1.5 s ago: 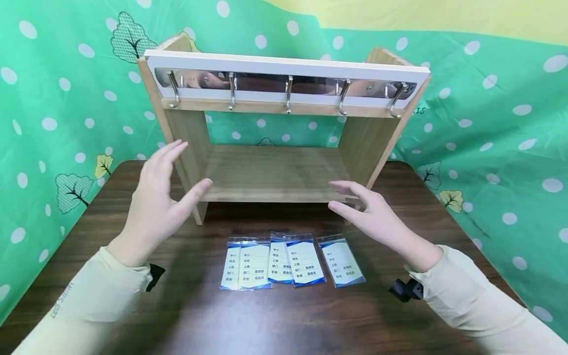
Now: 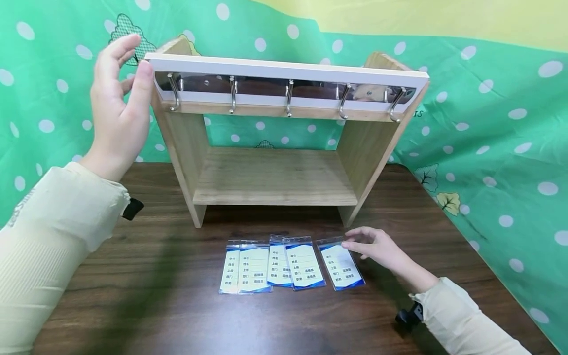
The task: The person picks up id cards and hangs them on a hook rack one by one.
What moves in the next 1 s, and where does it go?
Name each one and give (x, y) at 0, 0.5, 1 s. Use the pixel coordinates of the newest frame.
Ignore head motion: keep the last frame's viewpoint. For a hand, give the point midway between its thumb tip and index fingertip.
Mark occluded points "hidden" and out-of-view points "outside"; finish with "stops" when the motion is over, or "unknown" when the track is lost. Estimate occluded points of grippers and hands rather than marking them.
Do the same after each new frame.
left hand: (147, 50) (165, 51) (167, 50)
right hand: (354, 240) (349, 246) (347, 250)

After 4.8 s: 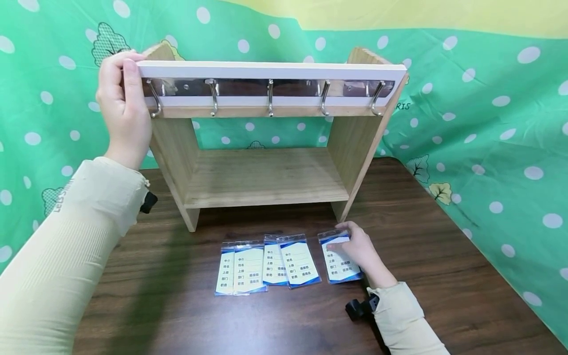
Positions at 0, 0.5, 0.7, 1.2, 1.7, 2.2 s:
blue and white ID card: (339, 256) (338, 243) (338, 233) (341, 217) (346, 197) (360, 165)
right hand: (342, 238) (347, 218) (348, 209) (350, 193) (359, 171) (378, 136)

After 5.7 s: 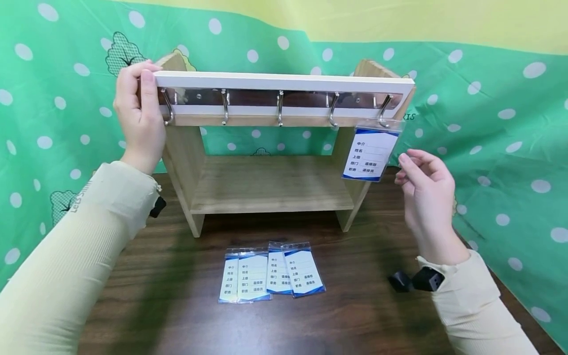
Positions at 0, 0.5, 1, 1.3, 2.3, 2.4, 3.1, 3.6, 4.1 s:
right hand: (415, 151) (380, 180) (348, 204) (340, 211) (313, 231) (311, 231) (301, 244) (301, 250) (303, 257)

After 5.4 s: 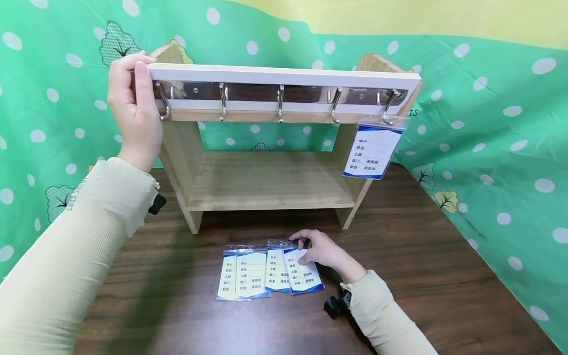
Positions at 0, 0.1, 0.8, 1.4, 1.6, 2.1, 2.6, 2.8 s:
blue and white ID card: (303, 267) (303, 267) (304, 266) (305, 258) (303, 251) (307, 230) (308, 210) (310, 201)
right hand: (303, 252) (303, 252) (307, 251) (314, 238) (317, 233) (327, 211) (328, 190) (328, 181)

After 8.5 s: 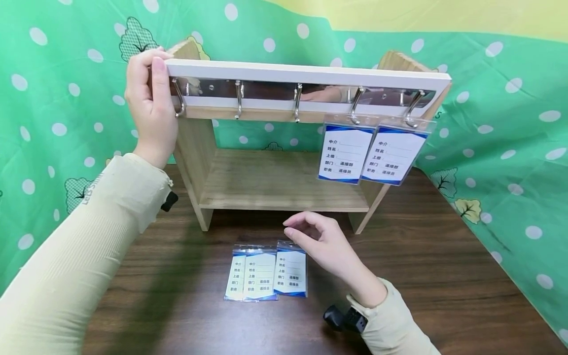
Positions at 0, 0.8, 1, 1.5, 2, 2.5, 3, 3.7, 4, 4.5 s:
right hand: (293, 230) (278, 239) (277, 239) (276, 239) (275, 246) (277, 247) (283, 249) (296, 247) (298, 247) (294, 243)

